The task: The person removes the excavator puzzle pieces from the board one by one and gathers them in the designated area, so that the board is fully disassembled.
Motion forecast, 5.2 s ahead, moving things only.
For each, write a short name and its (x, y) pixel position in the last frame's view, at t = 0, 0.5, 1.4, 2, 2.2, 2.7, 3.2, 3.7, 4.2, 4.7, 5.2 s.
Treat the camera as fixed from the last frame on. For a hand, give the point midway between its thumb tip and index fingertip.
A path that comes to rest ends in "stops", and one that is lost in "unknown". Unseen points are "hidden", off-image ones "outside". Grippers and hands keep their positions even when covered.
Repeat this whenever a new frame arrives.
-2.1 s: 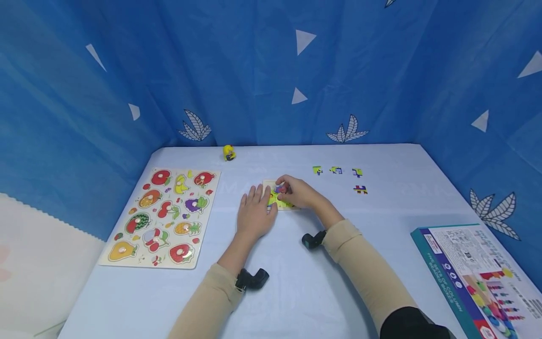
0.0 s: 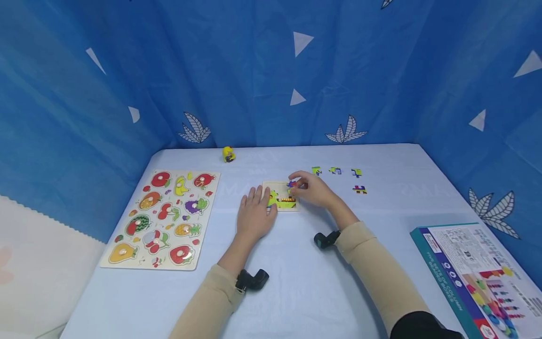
purple and red jigsaw piece: (292, 185) (327, 184) (339, 182) stops
right hand: (289, 185) (325, 183) (339, 181) (339, 181) (332, 177) (292, 182) (273, 191) stops

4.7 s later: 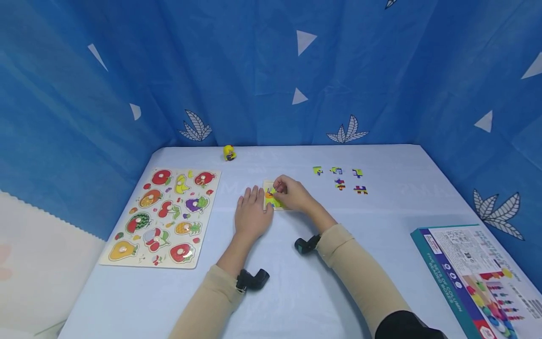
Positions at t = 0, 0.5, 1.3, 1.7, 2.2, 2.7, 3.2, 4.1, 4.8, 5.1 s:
green and orange jigsaw piece: (271, 192) (271, 193) (287, 185) (311, 183) (320, 184) stops
right hand: (273, 192) (273, 194) (289, 181) (313, 179) (323, 183) (322, 184) (303, 187) (289, 201) stops

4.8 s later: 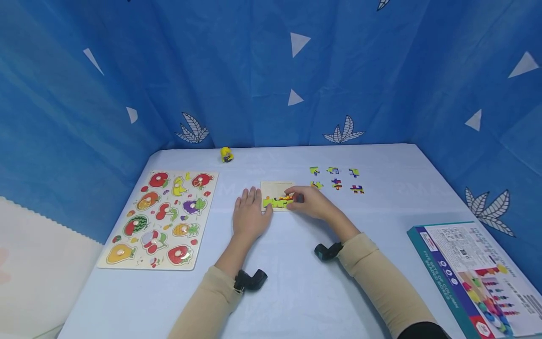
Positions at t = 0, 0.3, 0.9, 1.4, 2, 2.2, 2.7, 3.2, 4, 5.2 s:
red and yellow striped jigsaw piece: (289, 199) (289, 198) (320, 200) (353, 202) (361, 205) stops
right hand: (285, 201) (287, 198) (318, 198) (351, 200) (360, 203) (361, 204) (353, 201) (312, 196) (278, 205) (283, 203)

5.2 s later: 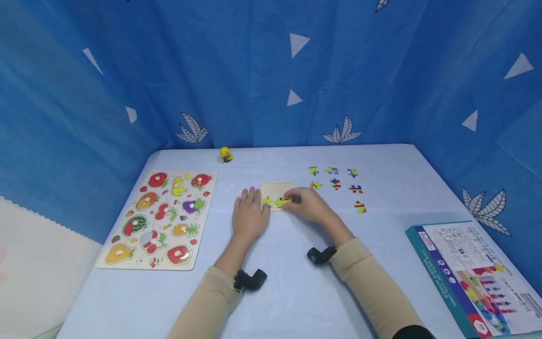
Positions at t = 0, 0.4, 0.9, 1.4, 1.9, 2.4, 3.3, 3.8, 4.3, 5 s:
green jigsaw piece with dark spot: (283, 202) (302, 200) (330, 200) (340, 201) (339, 202) (340, 202) (340, 202) (340, 202) (340, 202) hidden
lime green corner jigsaw piece: (268, 202) (268, 202) (268, 202) (268, 202) (268, 202) (268, 202) (270, 202) (270, 203) (269, 202) (308, 197)
right hand: (283, 203) (303, 201) (331, 201) (341, 203) (341, 202) (313, 198) (272, 203) (270, 203) (270, 202) (308, 196)

